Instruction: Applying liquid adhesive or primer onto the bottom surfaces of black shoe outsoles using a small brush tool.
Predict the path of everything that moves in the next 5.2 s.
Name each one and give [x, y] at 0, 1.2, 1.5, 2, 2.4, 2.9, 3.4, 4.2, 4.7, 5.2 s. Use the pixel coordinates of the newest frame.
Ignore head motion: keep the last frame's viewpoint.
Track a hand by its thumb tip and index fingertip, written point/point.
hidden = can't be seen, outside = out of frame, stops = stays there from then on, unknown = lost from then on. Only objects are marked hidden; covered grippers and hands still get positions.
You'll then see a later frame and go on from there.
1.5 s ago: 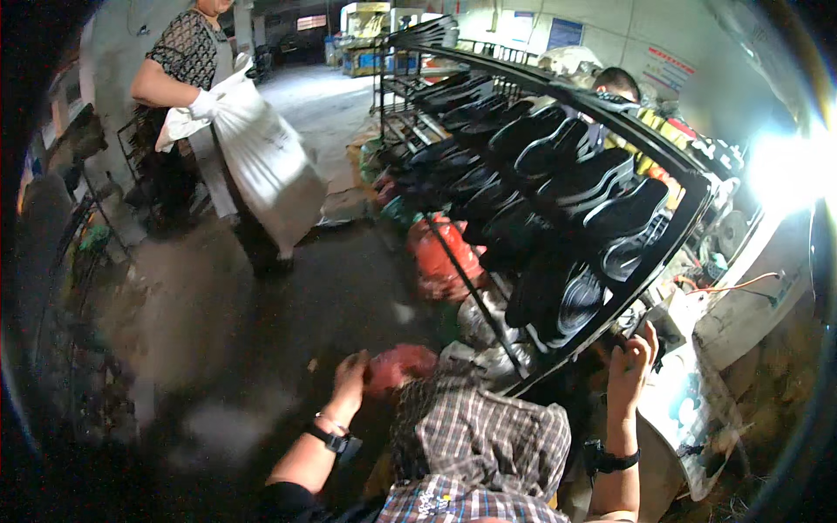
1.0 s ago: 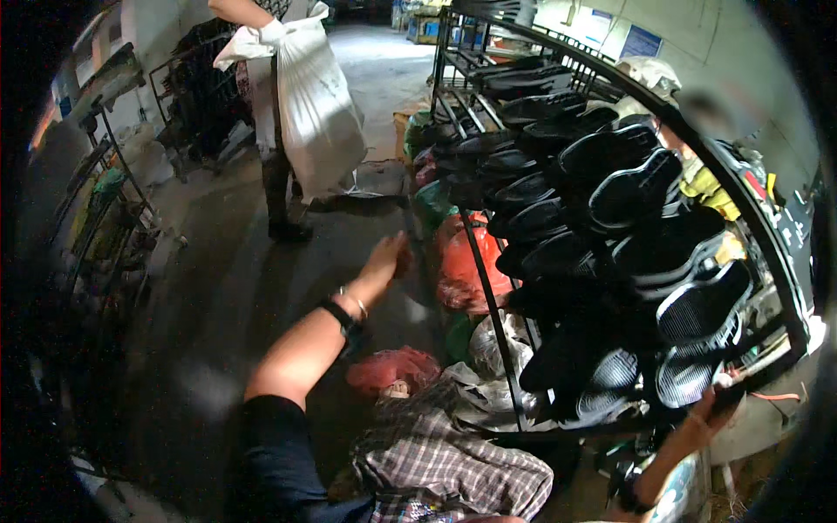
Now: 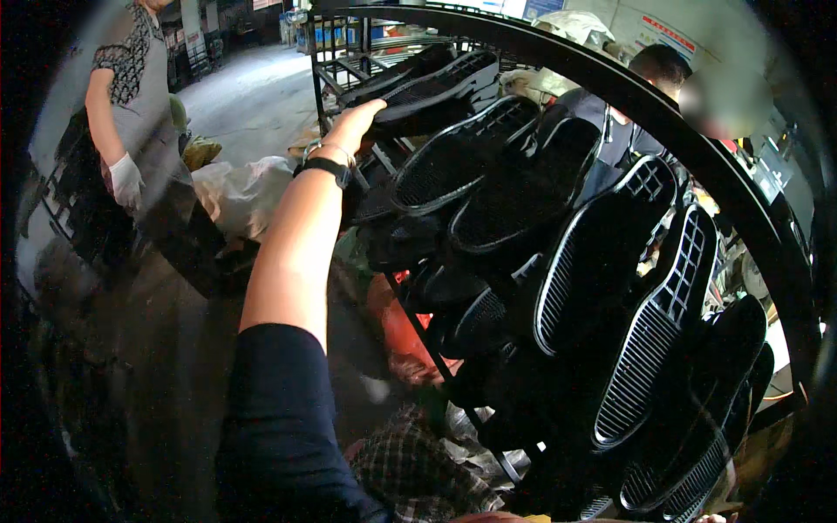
stack of black shoe outsoles: [434, 92] [477, 268] [335, 330] hidden hidden outside outside outside outside outside
left hand: [383, 101]/[379, 111] [347, 139]/[358, 130] [266, 212]/[276, 190] outside outside outside outside outside outside outside
right hand: [698, 470]/[723, 470] [717, 448]/[740, 434] [711, 439]/[730, 420] [685, 519]/[717, 491] outside outside outside [620, 519]/[613, 515] outside outside

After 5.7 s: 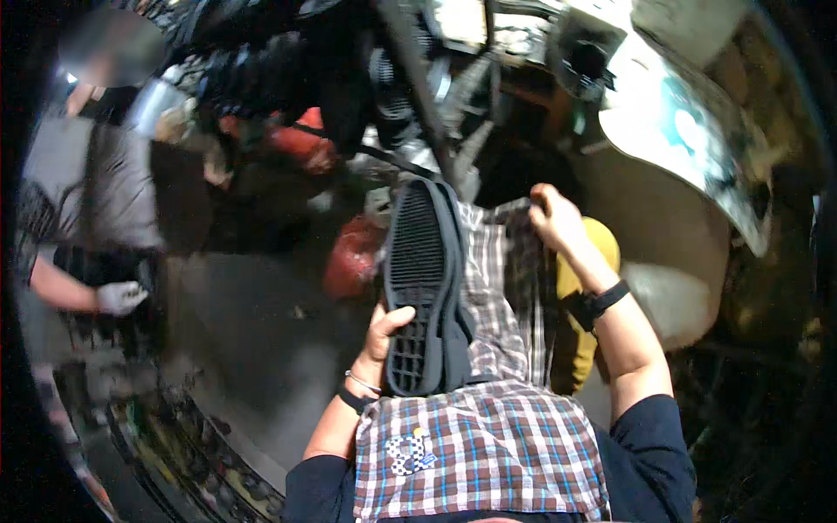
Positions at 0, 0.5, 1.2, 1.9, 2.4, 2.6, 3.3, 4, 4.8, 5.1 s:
stack of black shoe outsoles: [426, 288] [459, 279] [451, 279] [491, 300] stops
black shoe outsole: hidden hidden hidden [492, 267] [482, 260] [472, 253] [462, 253] [444, 266] [450, 256] [453, 250]
small white-handled brush: [618, 87] [618, 87] [618, 87] [618, 87] [627, 68] [603, 58] [598, 89] [489, 210] [531, 168] [599, 71]
left hand: [412, 314]/[421, 280] [451, 278]/[462, 261] [450, 268]/[452, 232] [480, 290]/[458, 257] [463, 277]/[466, 245] [446, 264]/[466, 240] [438, 279]/[452, 236] [426, 301]/[431, 246] [416, 280]/[431, 237] [405, 257]/[436, 241]
right hand: [534, 214]/[538, 195] [590, 264]/[610, 248] [522, 203]/[527, 204] [621, 125]/[611, 125] [627, 73]/[624, 79] [597, 67]/[607, 83] [614, 105]/[605, 102] [487, 212]/[481, 205] [540, 169]/[530, 164] [601, 78]/[609, 81]

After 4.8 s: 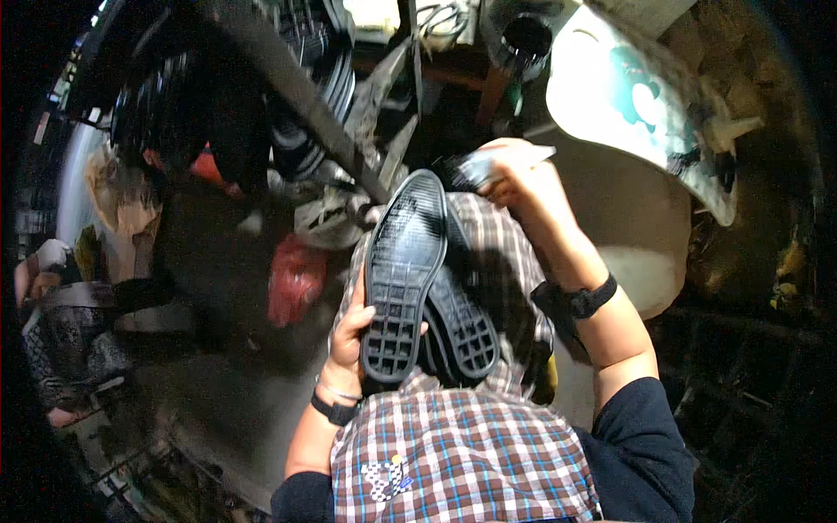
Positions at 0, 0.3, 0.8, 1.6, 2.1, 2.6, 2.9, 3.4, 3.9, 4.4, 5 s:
black shoe outsole: [403, 275] [405, 267] [415, 250] [416, 258] [408, 248] [406, 238] [406, 240] [416, 239] [402, 292] [414, 305] [418, 307]
small white-handled brush: [492, 163] [558, 48] [487, 158] [457, 210] [445, 257] [421, 318] [421, 313] [422, 313] [473, 259] [448, 247] [450, 240]
left hand: [370, 310]/[377, 255] [351, 284]/[384, 260] [351, 258]/[396, 232] [341, 267]/[395, 237] [336, 252]/[382, 225] [344, 241]/[390, 222] [350, 239]/[400, 227] [370, 231]/[421, 228] [364, 279]/[408, 279] [374, 302]/[429, 300] [381, 304]/[434, 302]
right hand: [496, 161]/[482, 155] [555, 52]/[562, 55] [509, 139]/[494, 122] [451, 218]/[439, 199] [435, 277]/[422, 264] [424, 315]/[411, 304] [423, 311]/[412, 301] [423, 328]/[408, 316] [478, 261]/[465, 251] [466, 242]/[446, 233] [468, 240]/[448, 229]

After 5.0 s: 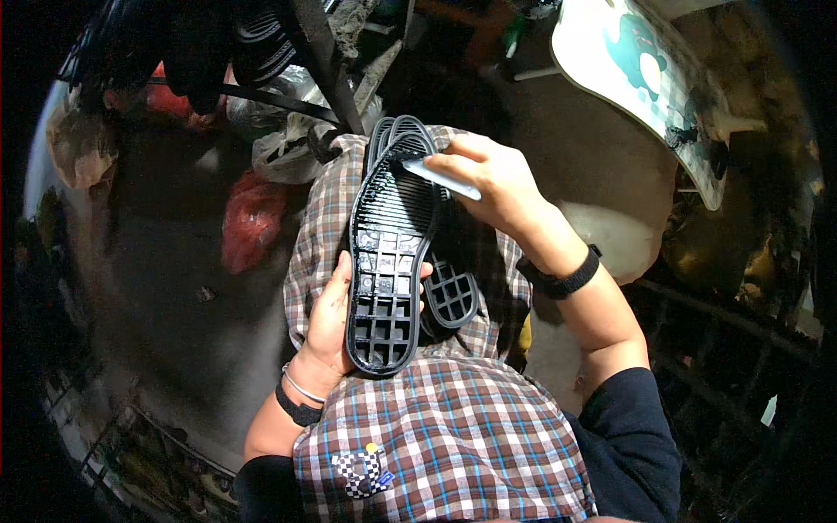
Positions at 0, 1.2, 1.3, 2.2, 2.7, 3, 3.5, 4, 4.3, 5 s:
black shoe outsole: [391, 255] [381, 178] [367, 182] [346, 235] [357, 240] [354, 241] [366, 225] [351, 233] [354, 246] [350, 243]
small white-handled brush: [434, 177] outside outside [345, 314] [354, 312] [469, 154] outside [385, 265] [390, 258] [574, 27]
left hand: [345, 249]/[411, 250] [357, 280]/[422, 209] [360, 280]/[415, 203] [288, 215]/[354, 191] [310, 217]/[360, 198] [302, 210]/[361, 182] [316, 209]/[374, 189] [312, 215]/[361, 187] [311, 229]/[349, 200] [301, 239]/[345, 186]
right hand: [455, 179]/[435, 162] outside outside/[570, 1] [373, 310]/[341, 296] [377, 309]/[351, 291] [462, 149]/[458, 134] outside/[570, 14] [406, 258]/[383, 237] [410, 250]/[393, 231] [577, 29]/[573, 36]

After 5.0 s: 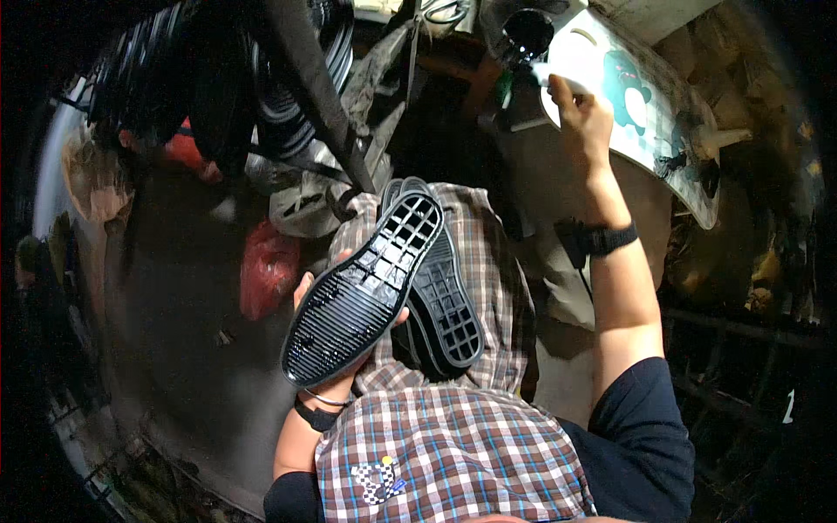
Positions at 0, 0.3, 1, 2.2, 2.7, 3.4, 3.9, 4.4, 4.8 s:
black shoe outsole: [362, 293] [366, 284] [352, 299] [366, 306] [375, 281] [371, 284] [536, 143] [627, 87] [623, 90]
small white-handled brush: [552, 76] [547, 42] [422, 249] [418, 264] [351, 352] [515, 195] [615, 207] [676, 120] [572, 70]
left hand: [322, 292]/[356, 243] [347, 280]/[373, 231] [299, 284]/[346, 257] [402, 309]/[374, 260] [366, 288]/[377, 268] [363, 278]/[399, 241] [474, 146]/[524, 158] [364, 278]/[365, 265] [431, 317]/[397, 303]
right hand: [554, 79]/[552, 84] [544, 39]/[550, 48] [430, 251]/[419, 236] [434, 261]/[414, 251] [369, 351]/[344, 342] [530, 201]/[505, 192] [621, 213]/[601, 200] [677, 122]/[661, 119] [582, 75]/[577, 67]

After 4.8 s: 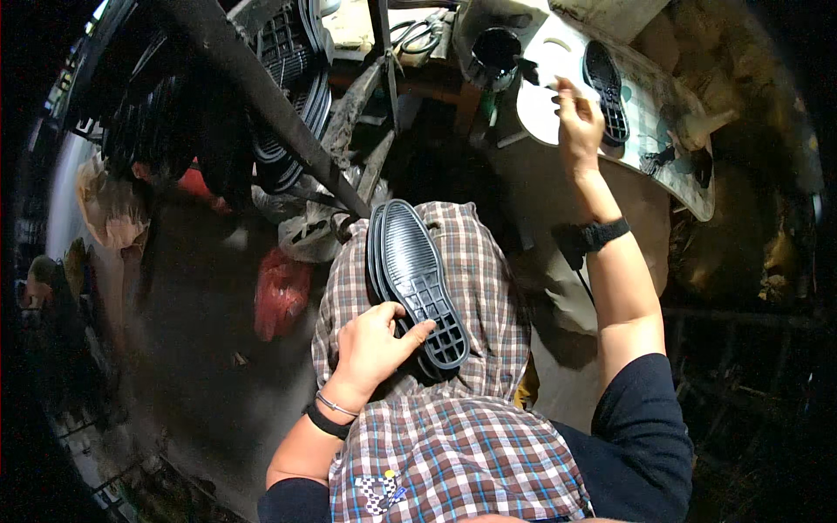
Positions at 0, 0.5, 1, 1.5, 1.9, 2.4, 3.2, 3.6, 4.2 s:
black shoe outsole: [422, 282] [434, 274] [375, 299] [378, 304] [375, 305] [377, 290] [378, 286] [378, 287] [373, 319]
small white-handled brush: [549, 81] [517, 58] [464, 155] [405, 234] [393, 266] [390, 294] [395, 281] [389, 319] [388, 301]
left hand: [429, 329]/[398, 317] [428, 321]/[412, 309] [360, 316]/[376, 287] [362, 343]/[370, 296] [358, 340]/[361, 288] [318, 291]/[359, 267] [324, 280]/[365, 258] [329, 275]/[365, 256] [333, 315]/[378, 306]
right hand: [559, 84]/[554, 76] [525, 48]/[527, 56] [491, 140]/[483, 135] [412, 224]/[412, 217] [398, 250]/[397, 243] [394, 278]/[392, 268] [398, 282]/[397, 272] [390, 316]/[387, 301] [413, 295]/[386, 292]

